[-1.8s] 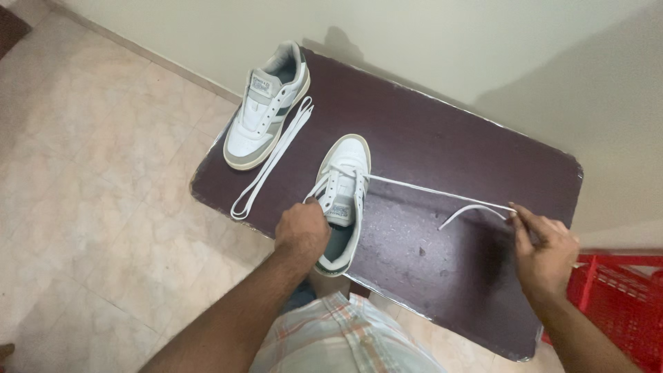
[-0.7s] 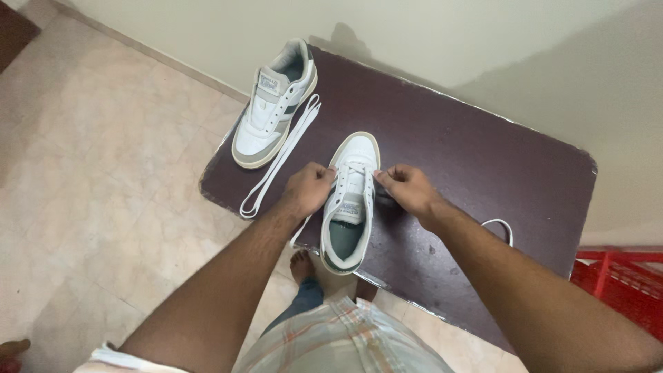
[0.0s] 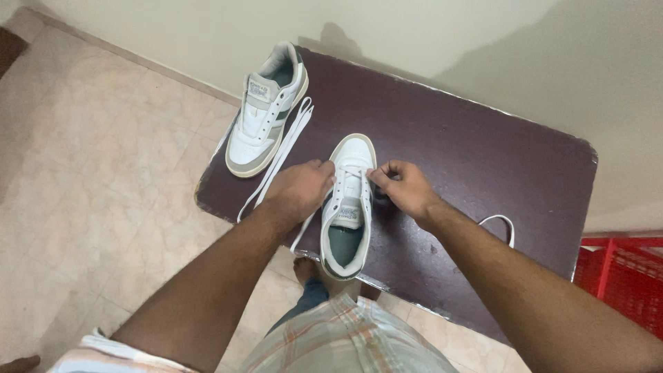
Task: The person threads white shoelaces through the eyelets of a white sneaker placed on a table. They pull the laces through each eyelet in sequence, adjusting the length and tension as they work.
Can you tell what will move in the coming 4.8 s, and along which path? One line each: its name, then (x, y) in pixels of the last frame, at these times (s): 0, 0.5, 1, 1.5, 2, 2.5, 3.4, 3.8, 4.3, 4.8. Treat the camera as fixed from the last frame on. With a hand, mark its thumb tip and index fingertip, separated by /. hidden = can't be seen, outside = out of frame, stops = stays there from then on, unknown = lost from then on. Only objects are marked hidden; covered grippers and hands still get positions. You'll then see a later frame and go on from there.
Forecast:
white shoelace: (353, 173) (356, 174) (354, 173) (352, 180) (354, 179) (368, 175) (380, 194) (400, 212) (361, 174) (374, 169)
left hand: (334, 179)/(326, 175) (328, 181)/(327, 174) (331, 170)/(327, 175) (325, 174)/(330, 188) (283, 158)/(286, 172) (196, 136)/(206, 150) (333, 45)/(331, 123) unknown
right hand: (370, 172)/(374, 182) (373, 176)/(374, 180) (375, 176)/(376, 183) (379, 184)/(379, 193) (412, 186)/(423, 198) (560, 193)/(567, 215) (528, 89)/(506, 109) outside (411, 100)/(393, 86) (498, 58)/(479, 55)

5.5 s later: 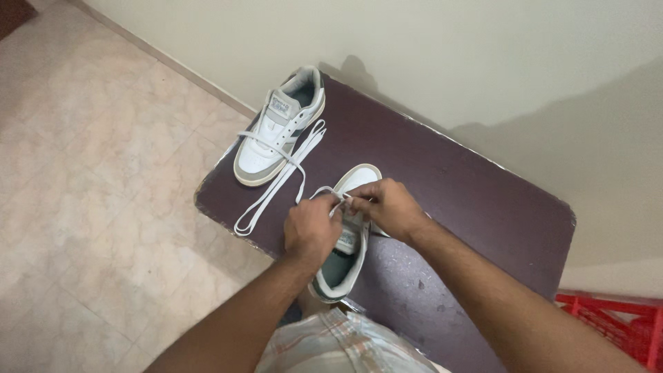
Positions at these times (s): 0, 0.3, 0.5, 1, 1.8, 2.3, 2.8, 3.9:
white shoelace: (340, 196) (332, 196) (333, 194) (332, 195) (336, 199) (318, 205) (296, 209) (325, 208)
left hand: (341, 213)/(335, 206) (329, 204)/(326, 197) (326, 200)/(329, 199) (324, 201)/(329, 200) (331, 202)/(329, 203) (280, 205)/(285, 202) (140, 234)/(151, 229) (307, 210)/(314, 223)

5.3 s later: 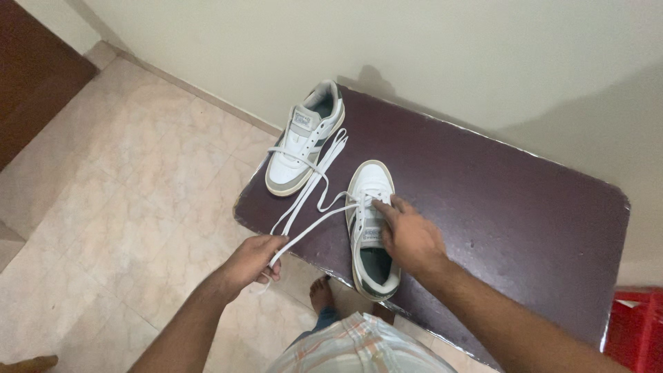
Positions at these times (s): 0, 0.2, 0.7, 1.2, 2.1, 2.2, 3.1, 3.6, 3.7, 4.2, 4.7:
white shoelace: (337, 210) (336, 210) (360, 202) (363, 204) (359, 208) (359, 208) (350, 208) (346, 201) (343, 199) (335, 200) (315, 220)
left hand: (285, 237)/(286, 256) (311, 240)/(297, 242) (354, 205)/(350, 187) (357, 206)/(350, 203) (352, 210)/(355, 218) (351, 211)/(355, 222) (343, 210)/(340, 193) (335, 190)/(332, 214) (333, 182)/(323, 214) (318, 199)/(318, 208) (289, 197)/(293, 211)
right hand: (386, 230)/(378, 203) (384, 226)/(375, 199) (396, 234)/(369, 205) (374, 213)/(373, 204) (366, 210)/(367, 215) (366, 213)/(366, 213) (379, 237)/(378, 204) (387, 234)/(385, 203) (387, 236)/(384, 203) (330, 213)/(329, 207) (326, 216)/(318, 184)

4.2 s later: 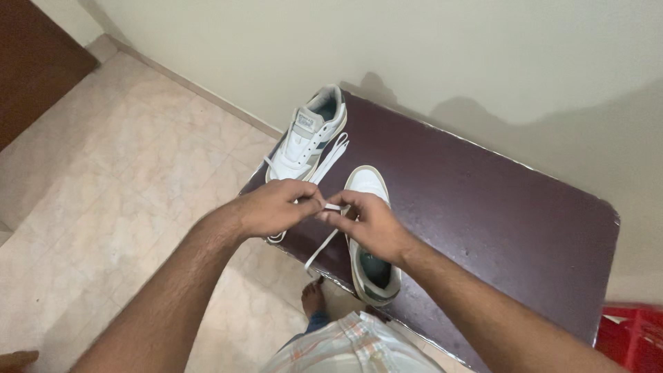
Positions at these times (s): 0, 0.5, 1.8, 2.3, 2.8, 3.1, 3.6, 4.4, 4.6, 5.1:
white and grey sneaker: (371, 249) (371, 249) (371, 249) (373, 242) (371, 239) (373, 240) (386, 244) stops
white shoelace: (333, 207) (312, 226) (306, 203) (323, 193) (350, 216) (319, 196) (323, 201) (327, 201) stops
left hand: (316, 205)/(316, 214) (288, 202)/(291, 215) (22, 77)/(49, 98) (125, 52)/(132, 66) (365, 197)/(358, 193) (367, 215)/(366, 212) (383, 225)/(382, 221) (388, 220)/(382, 223) (385, 216)/(380, 221) (386, 214)/(382, 218)
right hand: (327, 220)/(326, 213) (323, 222)/(317, 190) (390, 197)/(393, 179) (379, 241)/(388, 216) (381, 232)/(380, 211) (383, 223)/(383, 214) (400, 221)/(393, 221) (407, 219)/(394, 220) stops

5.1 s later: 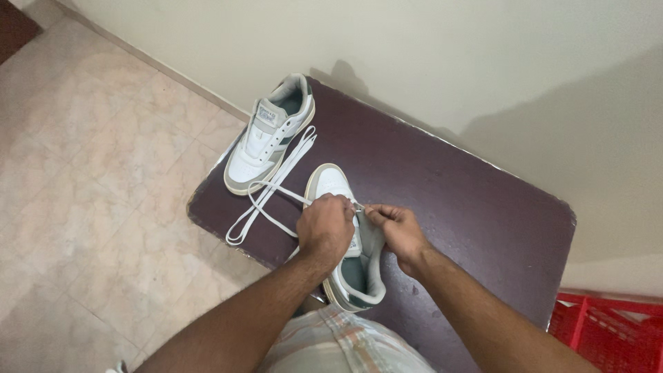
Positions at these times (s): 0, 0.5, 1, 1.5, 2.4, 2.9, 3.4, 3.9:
white and grey sneaker: (352, 240) (353, 240) (350, 243) (337, 240) (357, 231) stops
white shoelace: (293, 195) (294, 194) (290, 196) (288, 197) (351, 206) (349, 201) (341, 199) (390, 214)
left hand: (352, 208)/(349, 211) (349, 209)/(345, 214) (346, 213)/(343, 213) (339, 208)/(341, 209) (379, 257)/(355, 235) (375, 248)/(355, 231) (375, 249)/(357, 230) (376, 250)/(351, 231)
right hand: (372, 211)/(362, 212) (370, 210)/(360, 211) (360, 210)/(353, 213) (364, 204)/(360, 210) (441, 229)/(431, 227) (424, 210)/(426, 201) (378, 209)/(377, 215) (460, 252)/(458, 260)

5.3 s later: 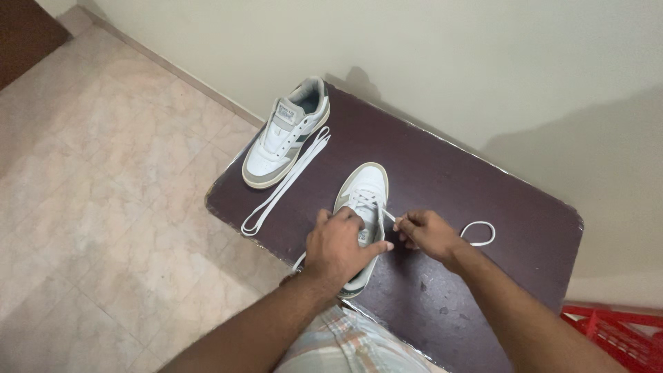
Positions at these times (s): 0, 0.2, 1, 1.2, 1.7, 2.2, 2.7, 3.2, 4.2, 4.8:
white and grey sneaker: (364, 228) (359, 230) (359, 232) (359, 232) (359, 232) (359, 232) (356, 226) (357, 230) (359, 240) (358, 241)
white shoelace: (387, 214) (386, 214) (389, 214) (391, 211) (421, 214) (427, 214) (395, 205) (351, 205) (348, 210) (350, 211)
left hand: (390, 252)/(359, 231) (355, 207)/(354, 205) (333, 223)/(331, 242) (330, 206)/(325, 230) (369, 123)/(350, 178) (293, 43)/(286, 76) (354, 214)/(323, 198) (353, 215)/(346, 199) (343, 216)/(347, 216) (345, 212)/(345, 210)
right hand: (400, 220)/(395, 231) (401, 218)/(394, 232) (475, 243)/(479, 266) (518, 236)/(529, 267) (655, 136)/(641, 158) outside (467, 170)/(476, 168) (360, 212)/(358, 206) (359, 221)/(357, 214) (360, 220)/(357, 216)

